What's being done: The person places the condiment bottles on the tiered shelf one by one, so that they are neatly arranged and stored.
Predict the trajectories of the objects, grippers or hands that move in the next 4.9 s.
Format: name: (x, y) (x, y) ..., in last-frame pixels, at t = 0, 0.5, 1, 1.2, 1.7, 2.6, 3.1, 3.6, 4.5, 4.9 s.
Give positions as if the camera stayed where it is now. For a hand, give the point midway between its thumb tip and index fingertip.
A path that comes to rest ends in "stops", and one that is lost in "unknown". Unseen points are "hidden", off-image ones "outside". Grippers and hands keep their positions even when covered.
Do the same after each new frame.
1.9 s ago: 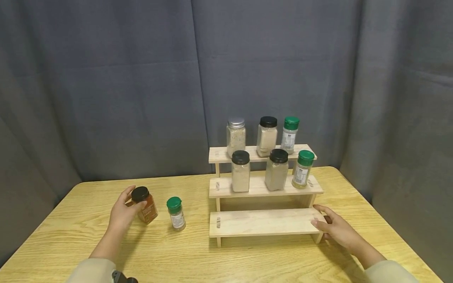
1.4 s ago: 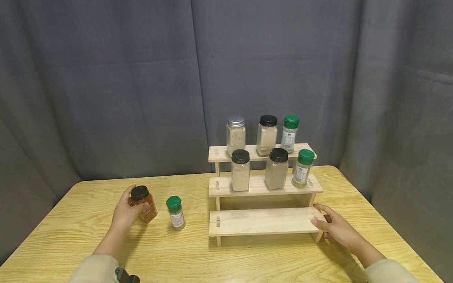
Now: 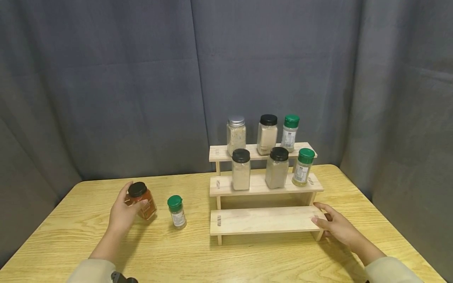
red spice jar with black lid: (142, 201) (141, 197) (141, 194) (143, 193) (146, 191) (163, 193) (177, 194) (190, 196) (216, 200) (221, 202)
left hand: (144, 186) (143, 183) (143, 178) (144, 178) (145, 176) (162, 179) (176, 180) (189, 181) (214, 185) (220, 187)

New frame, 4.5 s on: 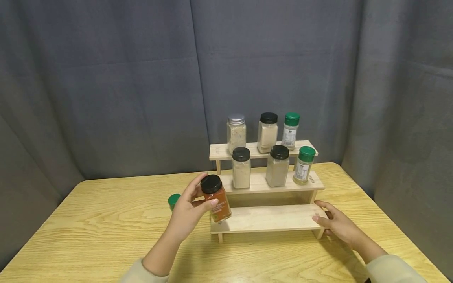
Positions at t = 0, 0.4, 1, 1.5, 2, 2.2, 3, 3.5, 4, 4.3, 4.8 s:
red spice jar with black lid: (216, 199) (222, 201) (230, 203) (237, 207) (240, 207) stops
left hand: (214, 183) (220, 186) (230, 188) (237, 191) (240, 191) (241, 191) (241, 190) (235, 190) (225, 192) (218, 194) (205, 194)

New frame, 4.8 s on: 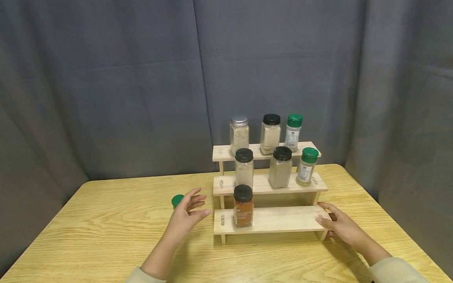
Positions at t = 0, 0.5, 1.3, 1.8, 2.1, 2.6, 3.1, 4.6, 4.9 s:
small spice bottle with green cap: (177, 203) (177, 203) (177, 203) (180, 212) (180, 211) (180, 211) (180, 209) (196, 211) (205, 216)
left hand: (208, 195) (192, 191) (180, 195) (183, 198) (186, 200) (187, 201) (187, 201) (207, 200) (215, 204)

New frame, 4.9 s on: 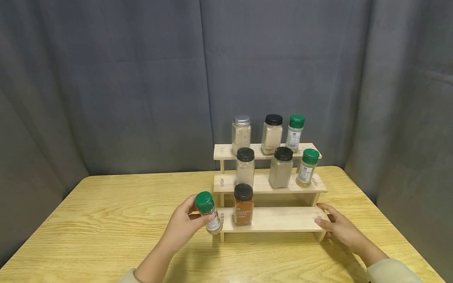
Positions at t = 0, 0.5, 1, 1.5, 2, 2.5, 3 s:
small spice bottle with green cap: (209, 213) (227, 219) (248, 220) (266, 219) (279, 215) (283, 212) (286, 209)
left hand: (215, 202) (232, 207) (252, 208) (269, 209) (281, 205) (286, 200) (288, 198)

